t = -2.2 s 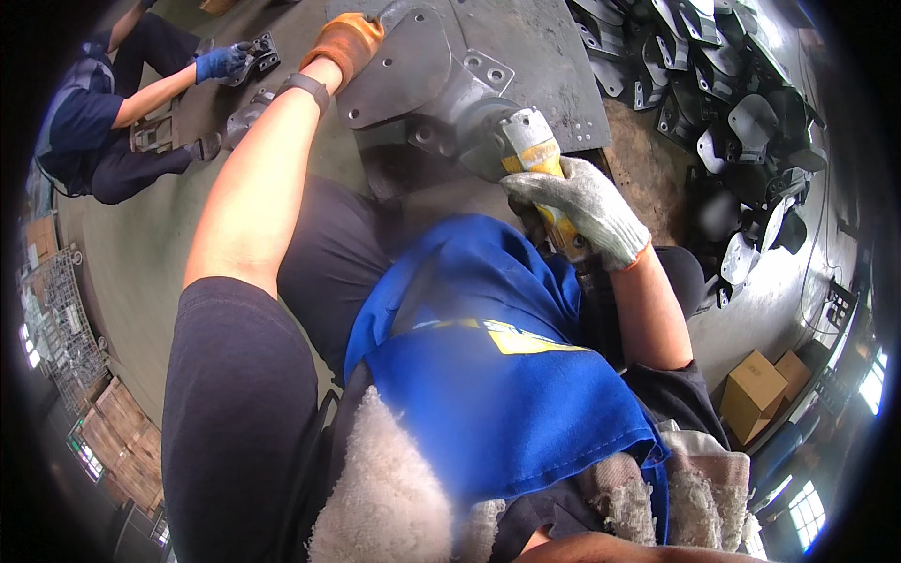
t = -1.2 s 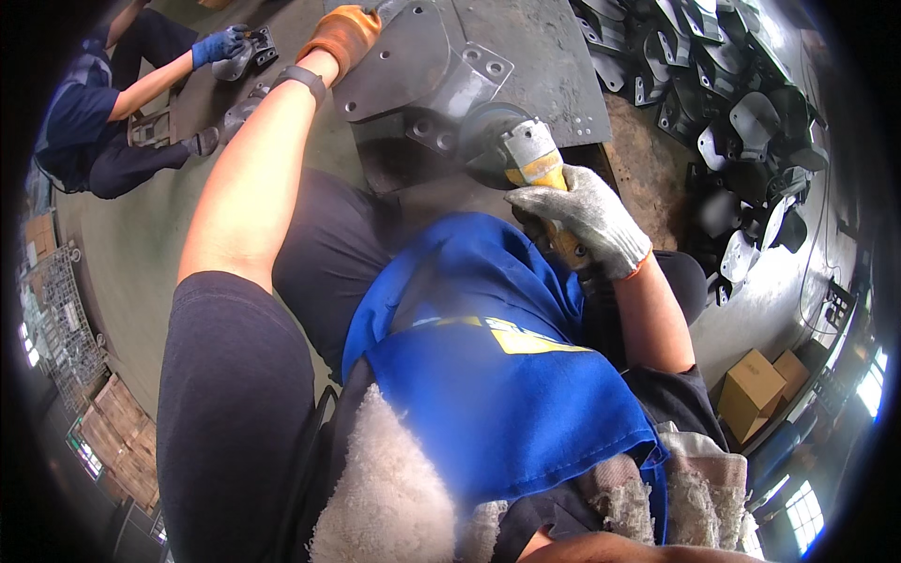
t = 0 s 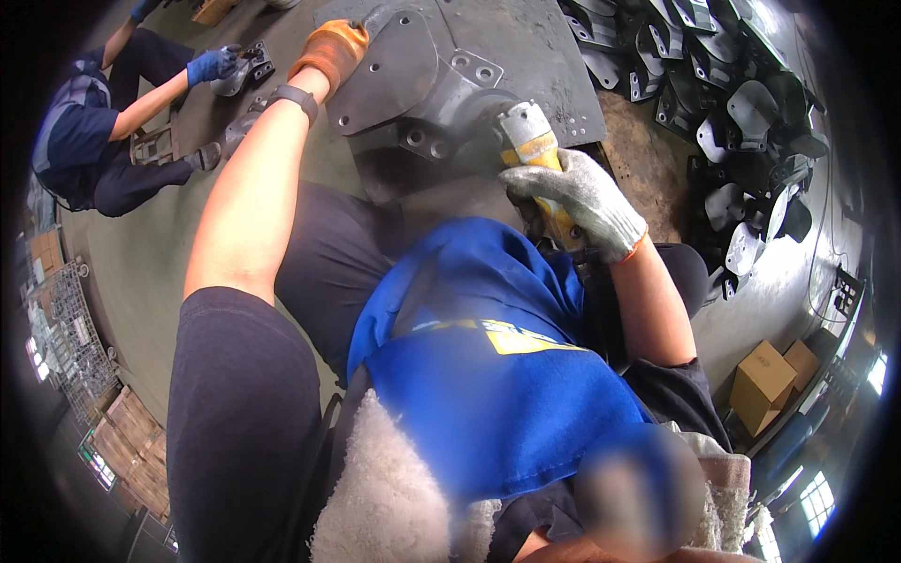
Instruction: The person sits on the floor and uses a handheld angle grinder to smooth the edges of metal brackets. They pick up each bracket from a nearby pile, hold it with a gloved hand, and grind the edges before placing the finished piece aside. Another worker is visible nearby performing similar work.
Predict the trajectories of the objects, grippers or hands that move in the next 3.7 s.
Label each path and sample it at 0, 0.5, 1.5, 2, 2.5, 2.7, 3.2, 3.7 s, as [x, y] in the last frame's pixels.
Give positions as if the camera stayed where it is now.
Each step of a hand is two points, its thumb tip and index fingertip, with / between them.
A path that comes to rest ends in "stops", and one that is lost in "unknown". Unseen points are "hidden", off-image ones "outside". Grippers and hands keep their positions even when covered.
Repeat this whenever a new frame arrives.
yellow angle grinder: [539, 163] [580, 139] [549, 130] [541, 119] [556, 117] [543, 129] stops
gray metal bracket: [408, 79] [401, 91] [304, 122] [328, 169] stops
left hand: [358, 36]/[348, 37] [347, 56]/[360, 41] [271, 141]/[282, 144] [248, 166]/[258, 166] [251, 35]/[257, 20] [357, 8]/outside [390, 29]/[380, 17] [388, 27]/[378, 29]
right hand: [508, 183]/[512, 182] [560, 130]/[546, 135] [524, 124]/[523, 141] [512, 115]/[525, 128] [552, 102]/[576, 96] [697, 180]/[701, 171] [657, 212]/[651, 222] [689, 215]/[678, 230]

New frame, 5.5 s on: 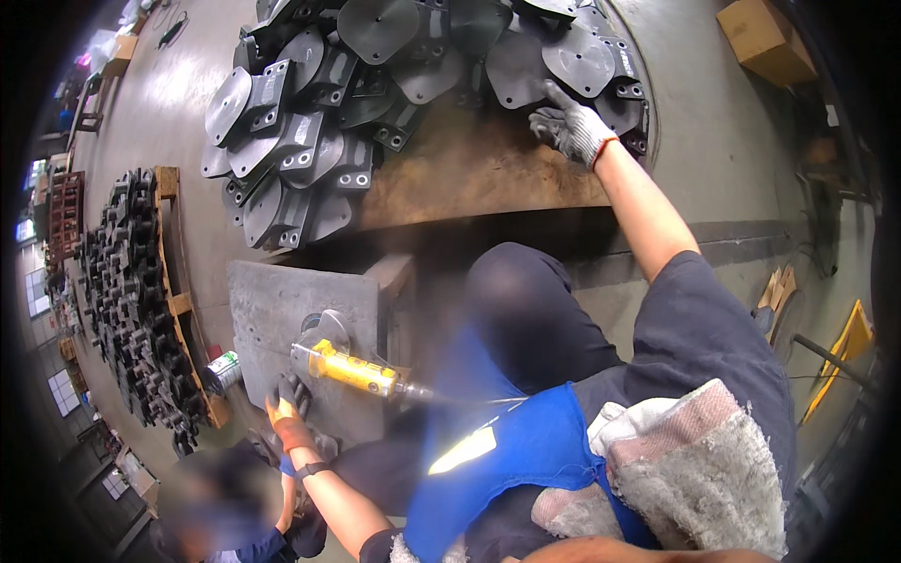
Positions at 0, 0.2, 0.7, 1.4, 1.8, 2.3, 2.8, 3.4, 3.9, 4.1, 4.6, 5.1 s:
yellow angle grinder: [346, 367] [346, 367] [346, 367] [346, 367] [346, 367] [346, 367] [346, 367] [352, 358] [301, 402] [294, 421] [285, 413] [262, 433]
gray metal bracket: [586, 62] [587, 60] [586, 98] [590, 166] [367, 221] [243, 399] [272, 347] [290, 307] [291, 308] [286, 322] [273, 385] [273, 385]
left hand: [280, 378]/[283, 375] [279, 378]/[283, 375] [283, 371]/[287, 369] [264, 360]/[254, 346] [240, 369]/[235, 361] [207, 398]/[227, 368] [235, 381]/[263, 359] [259, 338]/[274, 338] [268, 332]/[278, 335] [260, 364]/[266, 367] [212, 410]/[232, 400] [334, 400]/[307, 382]
right hand: [546, 82]/[539, 95] [580, 64]/[572, 66] [592, 105]/[588, 105] [590, 153]/[590, 152] [375, 210]/[373, 179] [257, 381]/[251, 375] [306, 335]/[304, 302] [354, 351]/[375, 332] [318, 366]/[327, 358] [303, 387]/[312, 380] [304, 389]/[316, 375] [282, 417]/[292, 402]

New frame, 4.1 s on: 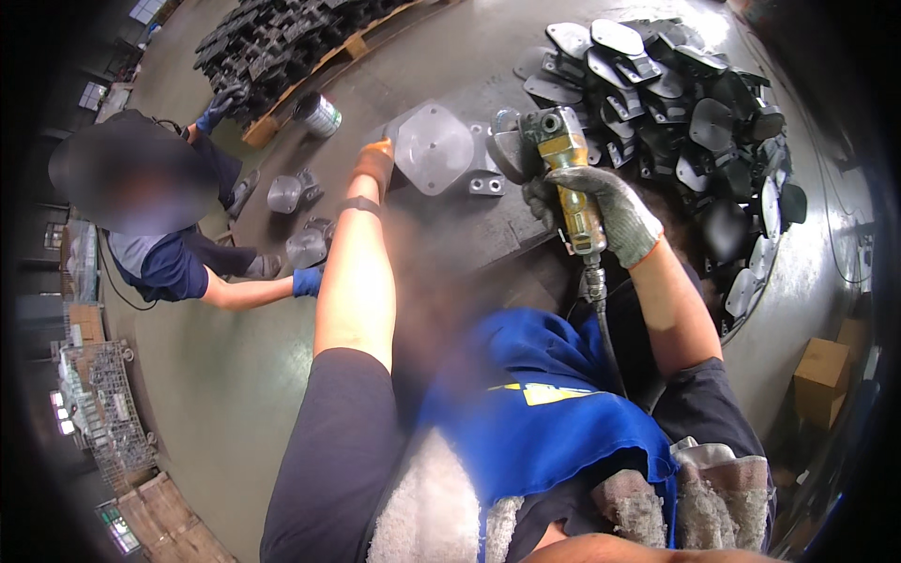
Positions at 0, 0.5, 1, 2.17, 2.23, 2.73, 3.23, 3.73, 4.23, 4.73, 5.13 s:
yellow angle grinder: [569, 175] [542, 165] [478, 147] [438, 146] [440, 145] [441, 150] [436, 150] [431, 149] [448, 167] [446, 169] [443, 175]
left hand: [382, 144]/[372, 152] [357, 100]/[361, 121] [535, 211]/[529, 180] [490, 172]/[497, 156] [491, 171]/[499, 156] [491, 170]/[501, 160] [493, 176]/[499, 162] [487, 177]/[494, 155] [507, 196]/[510, 177] [499, 197]/[509, 181] [500, 220]/[499, 191]
right hand: [556, 176]/[535, 184] [523, 179]/[530, 186] [478, 167]/[478, 174] [450, 154]/[453, 167] [452, 154]/[457, 169] [458, 167]/[460, 175] [453, 171]/[459, 179] [442, 163]/[441, 173] [455, 188]/[466, 193] [453, 201]/[461, 200] [451, 203]/[457, 203]

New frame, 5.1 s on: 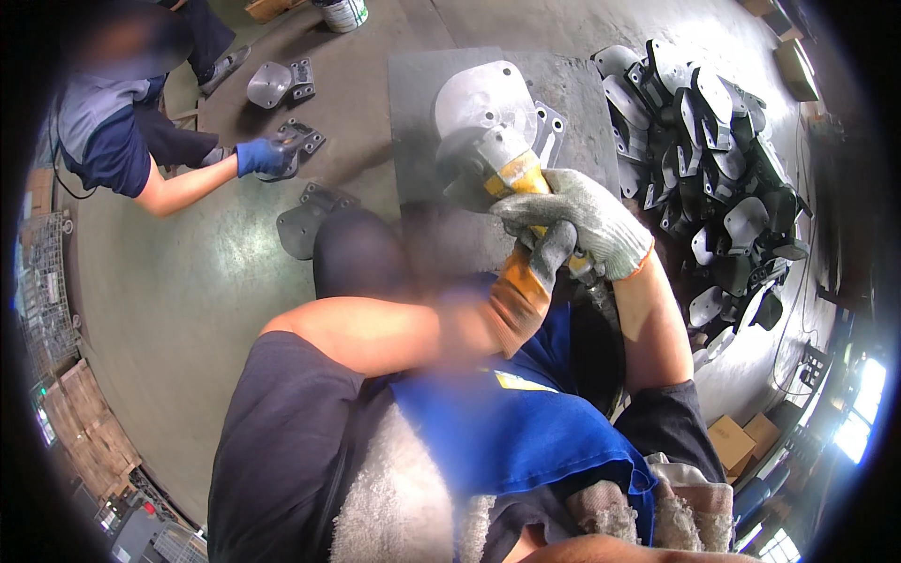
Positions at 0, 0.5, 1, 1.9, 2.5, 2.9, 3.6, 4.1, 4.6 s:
yellow angle grinder: [527, 183] [529, 178] [628, 245] [588, 193] [582, 191] [589, 198] [581, 189] [576, 212] [558, 205]
left hand: [549, 249]/[562, 214] [558, 236]/[566, 199] [478, 88]/[462, 73] [459, 66]/[437, 61] [459, 69]/[438, 58] [461, 69]/[440, 61] [468, 69]/[444, 59] [467, 68]/[444, 60] [468, 64]/[449, 54]
right hand: [505, 205]/[504, 198] [510, 192]/[504, 189] [610, 245]/[600, 242] [569, 183]/[567, 206] [562, 169]/[556, 197] [571, 182]/[565, 204] [561, 178]/[558, 200] [551, 202]/[553, 221] [544, 201]/[536, 217]

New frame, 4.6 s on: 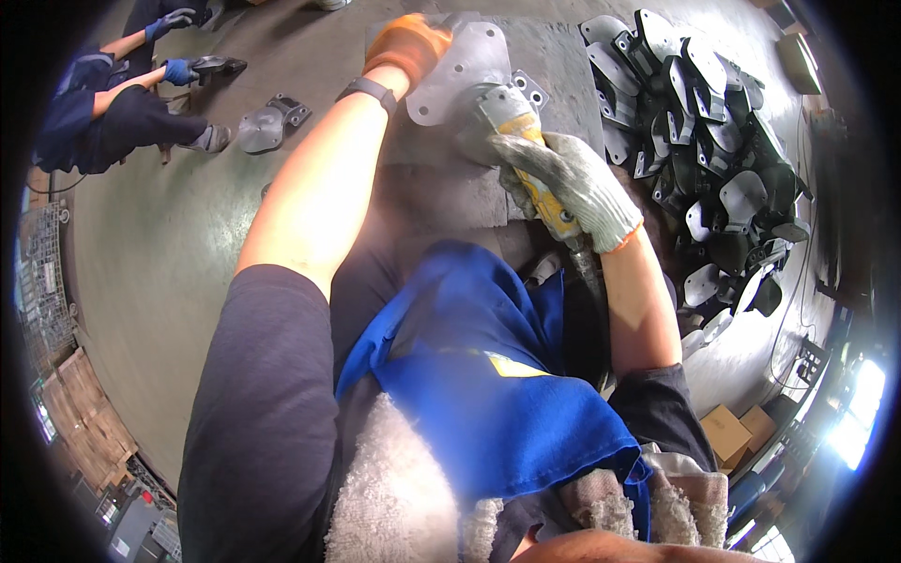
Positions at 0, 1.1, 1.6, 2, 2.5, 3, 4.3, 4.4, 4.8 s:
yellow angle grinder: [527, 152] [550, 172] [543, 157] [560, 165] [544, 160] [540, 141] [567, 161] [558, 163] [556, 159]
right hand: [509, 145]/[506, 167] [530, 160]/[532, 182] [517, 146]/[515, 168] [539, 157]/[538, 180] [518, 150]/[523, 171] [518, 131]/[522, 156] [546, 149]/[539, 170] [538, 151]/[533, 173] [536, 151]/[535, 180]

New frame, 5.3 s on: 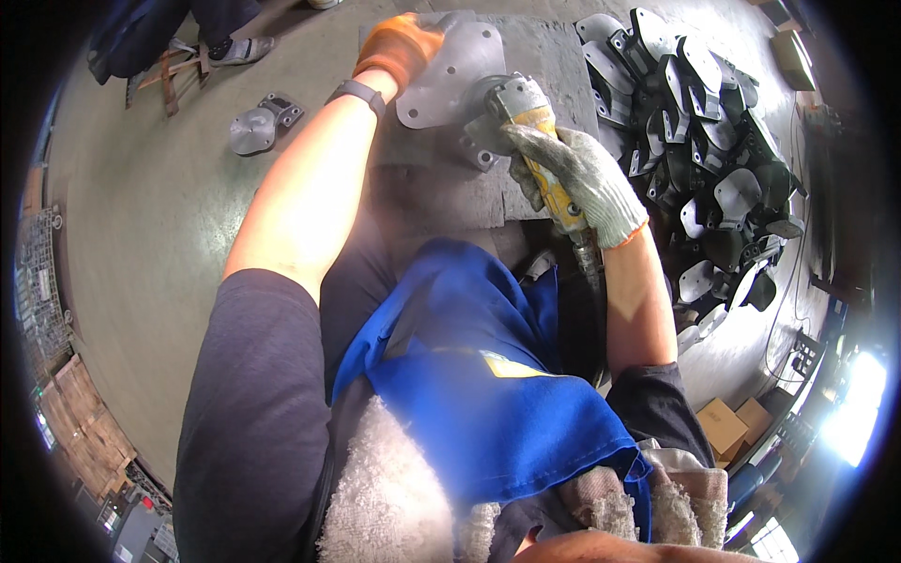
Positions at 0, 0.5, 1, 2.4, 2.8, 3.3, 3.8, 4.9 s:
yellow angle grinder: [541, 146] [527, 157] [519, 155] [531, 164] [533, 150] [529, 194] [531, 151] [560, 160]
left hand: [434, 28]/[418, 19] [429, 30]/[411, 20] [432, 31]/[412, 17] [430, 33]/[411, 17] [429, 11]/[416, 21] [434, 10]/[422, 26] [415, 27]/[414, 23] [413, 30]/[412, 26]
right hand: [517, 140]/[525, 165] [504, 155]/[515, 175] [492, 158]/[508, 175] [507, 153]/[507, 169] [507, 135]/[510, 165] [508, 187]/[509, 194] [513, 136]/[510, 161] [538, 140]/[538, 162]

